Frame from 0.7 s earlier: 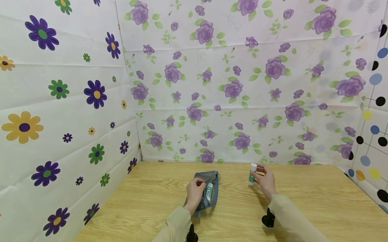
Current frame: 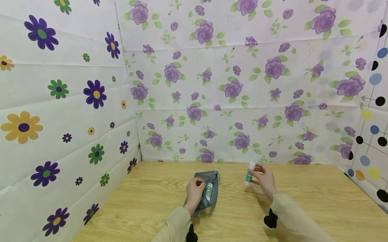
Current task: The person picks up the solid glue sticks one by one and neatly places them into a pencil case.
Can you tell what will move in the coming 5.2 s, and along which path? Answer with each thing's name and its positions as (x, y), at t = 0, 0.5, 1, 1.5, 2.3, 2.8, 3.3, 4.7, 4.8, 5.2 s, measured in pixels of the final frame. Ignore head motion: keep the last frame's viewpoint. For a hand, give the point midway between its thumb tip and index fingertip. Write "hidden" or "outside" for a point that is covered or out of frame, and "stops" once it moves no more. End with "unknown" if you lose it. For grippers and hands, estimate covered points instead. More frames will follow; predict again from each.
white and green glue stick: (250, 174) (248, 176) (247, 179) (246, 182) (243, 184) (239, 183) (235, 184) (218, 189) (218, 190) (216, 191)
right hand: (248, 166) (247, 167) (246, 170) (244, 173) (242, 175) (237, 175) (233, 175) (218, 180) (217, 181) (215, 182)

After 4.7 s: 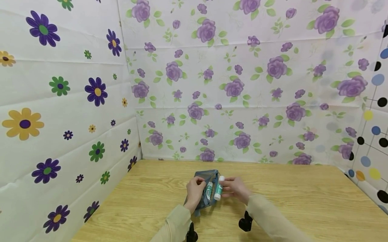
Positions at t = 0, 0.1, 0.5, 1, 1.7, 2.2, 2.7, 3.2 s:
white and green glue stick: (219, 188) (218, 189) (216, 190) (215, 191) (211, 192) stops
right hand: (218, 179) (217, 180) (215, 182) (213, 183) (212, 186) (211, 187) (218, 185) (224, 185)

